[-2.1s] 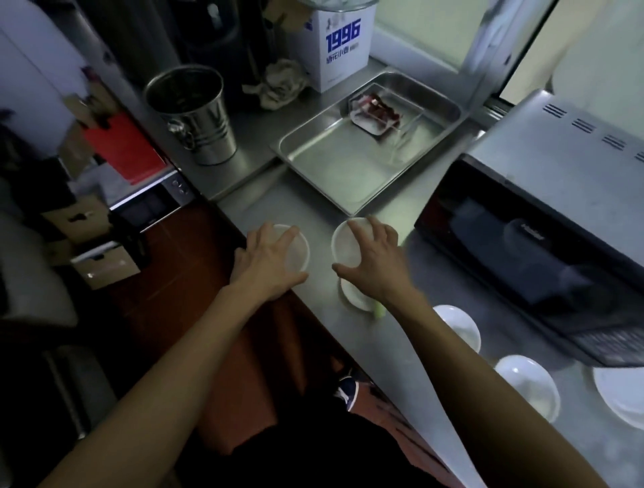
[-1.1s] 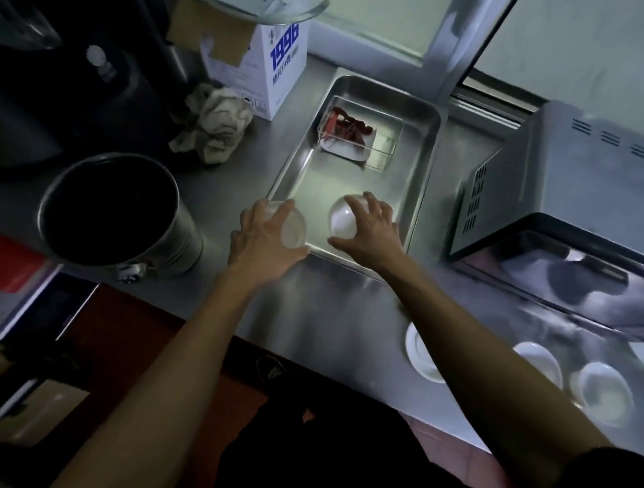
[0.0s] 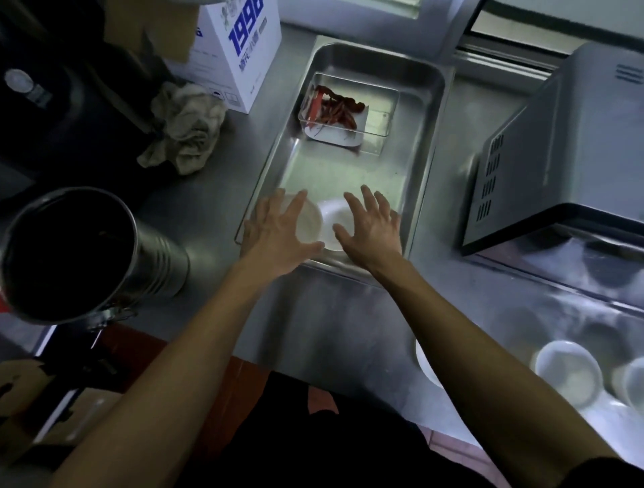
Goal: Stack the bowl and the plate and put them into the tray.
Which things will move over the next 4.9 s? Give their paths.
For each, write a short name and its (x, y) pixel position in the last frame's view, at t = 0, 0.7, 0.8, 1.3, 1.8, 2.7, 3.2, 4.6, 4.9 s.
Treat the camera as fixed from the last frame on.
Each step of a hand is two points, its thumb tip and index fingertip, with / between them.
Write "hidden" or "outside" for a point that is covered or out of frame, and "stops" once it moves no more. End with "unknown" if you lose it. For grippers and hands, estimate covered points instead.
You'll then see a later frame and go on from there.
small white bowl: (295, 221) (343, 216) (344, 220) (337, 213) (325, 205) stops
left hand: (322, 246)/(302, 190) (362, 245)/(357, 189) (361, 249)/(358, 194) (352, 239)/(352, 188) (353, 228)/(351, 188) (505, 362)/(514, 325) (586, 465)/(601, 419) (589, 403)/(601, 348) (602, 403)/(601, 343)
right hand: (335, 226)/(350, 194) (380, 233)/(390, 202) (381, 235)/(391, 205) (372, 230)/(379, 200) (369, 230)/(383, 205) (547, 407)/(574, 386) outside (615, 396)/outside (615, 399)/(639, 350)

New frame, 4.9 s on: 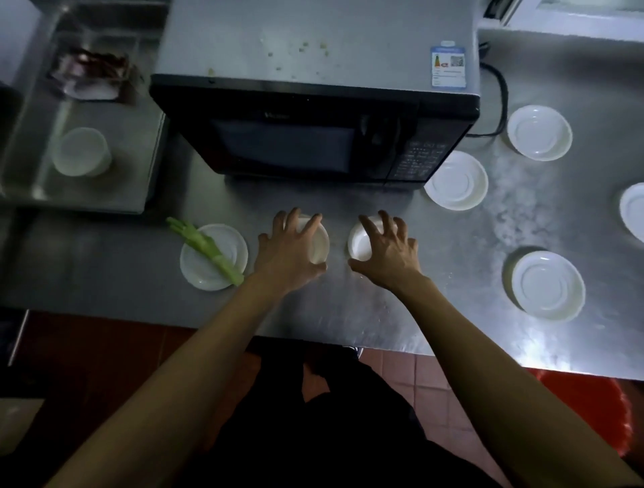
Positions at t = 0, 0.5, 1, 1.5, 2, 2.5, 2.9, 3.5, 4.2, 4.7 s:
small white bowl: (304, 240) (212, 252) (46, 281) (2, 248) outside outside outside (27, 146) (82, 149) (77, 150)
small white bowl: (372, 239) (278, 225) (107, 240) (52, 204) (43, 148) (45, 141) (56, 143) (53, 141) hidden hidden
left hand: (326, 265)/(316, 213) (243, 265)/(211, 216) (76, 292)/(36, 246) (32, 259)/outside (20, 198)/outside (13, 178)/outside (18, 173)/outside (52, 163)/(32, 116) (103, 165)/(94, 123) (101, 168)/(91, 124)
right hand: (348, 262)/(364, 215) (262, 256)/(266, 202) (104, 270)/(95, 213) (53, 236)/(45, 179) (42, 179)/(40, 128) (44, 168)/(48, 123) (55, 171)/(61, 130) (74, 155)/(80, 119) (107, 148)/(109, 114) (103, 158)/(106, 127)

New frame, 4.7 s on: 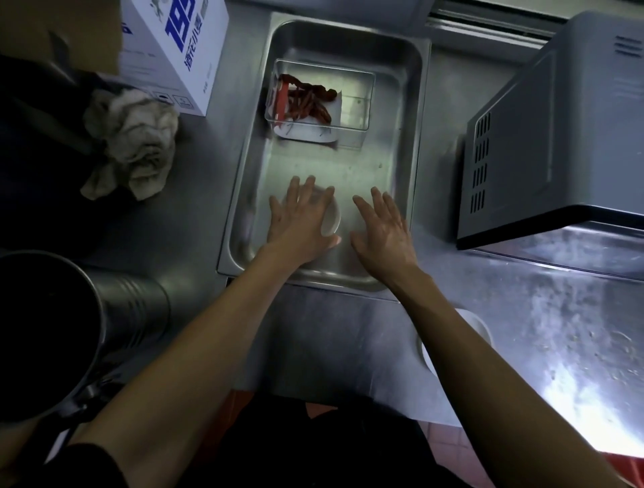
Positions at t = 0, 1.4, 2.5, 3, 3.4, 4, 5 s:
left hand: (340, 240)/(330, 185) (551, 436)/(570, 390) outside outside outside outside outside
right hand: (356, 233)/(359, 196) (574, 451)/(609, 420) outside outside outside outside outside

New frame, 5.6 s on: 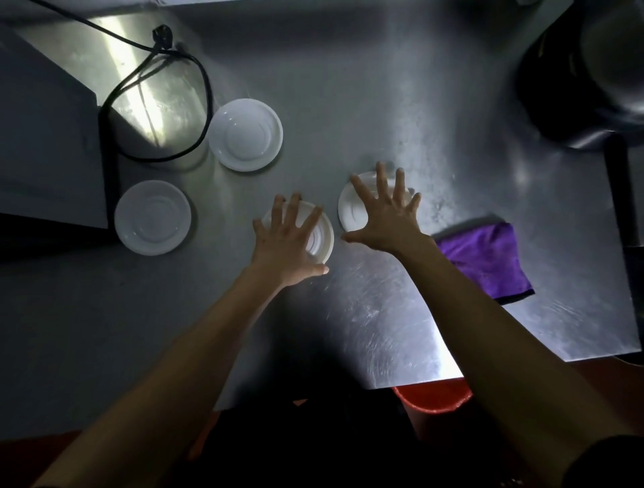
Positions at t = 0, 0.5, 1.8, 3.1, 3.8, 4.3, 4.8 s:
small white plate: (299, 234) (294, 235) outside outside outside outside outside
small white plate: (373, 205) (372, 208) (43, 359) outside outside outside outside
left hand: (328, 271)/(319, 206) (320, 270)/(313, 204) (30, 428)/outside outside outside outside outside
right hand: (339, 239)/(357, 174) (344, 242)/(355, 181) (50, 406)/outside outside outside outside outside

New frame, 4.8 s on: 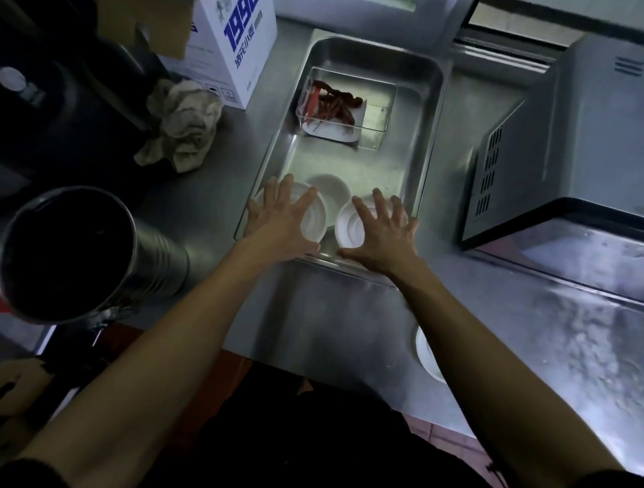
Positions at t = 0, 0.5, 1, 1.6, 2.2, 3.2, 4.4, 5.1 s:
small white bowl: (324, 199) (324, 199) (320, 173) (316, 150) (311, 164) stops
small white plate: (292, 215) (294, 200) (308, 176) (309, 157) (297, 187) (334, 204) (355, 219) (356, 214)
small white plate: (368, 225) (366, 211) (373, 190) (369, 186) (355, 211) (360, 213) hidden hidden
left hand: (319, 248)/(312, 187) (318, 231)/(315, 170) (334, 203)/(329, 145) (336, 184)/(333, 123) (317, 216)/(315, 158) (350, 238)/(358, 175) (373, 246)/(383, 195) (375, 236)/(379, 199)
right hand: (338, 253)/(358, 196) (332, 235)/(358, 185) (337, 210)/(369, 162) (336, 205)/(368, 158) (324, 229)/(352, 184) (377, 221)/(397, 186) (398, 226)/(415, 196) (404, 240)/(428, 211)

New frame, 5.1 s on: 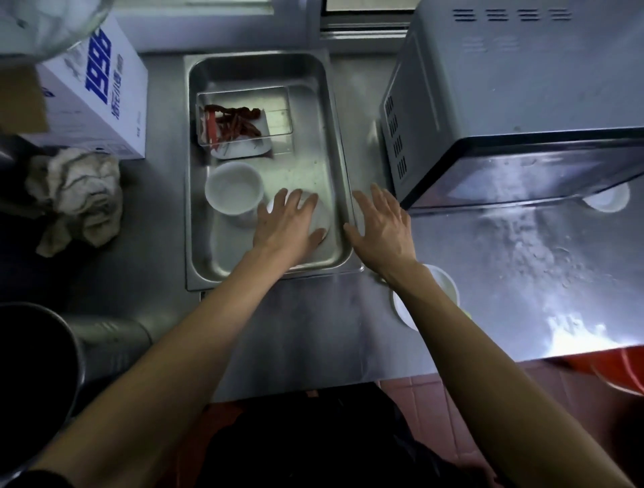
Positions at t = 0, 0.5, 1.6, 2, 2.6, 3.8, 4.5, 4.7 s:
small white plate: (607, 196) (607, 196) (607, 196) (607, 196) (607, 196) (607, 196) (606, 172) (607, 169)
left hand: (321, 231)/(311, 196) (371, 262)/(369, 217) outside outside outside (629, 194)/(610, 164) (632, 193)/(611, 155) (633, 190)/(611, 151)
right hand: (348, 225)/(358, 191) (410, 283)/(434, 246) outside outside outside outside (630, 157)/(633, 121) (626, 152)/(626, 117)

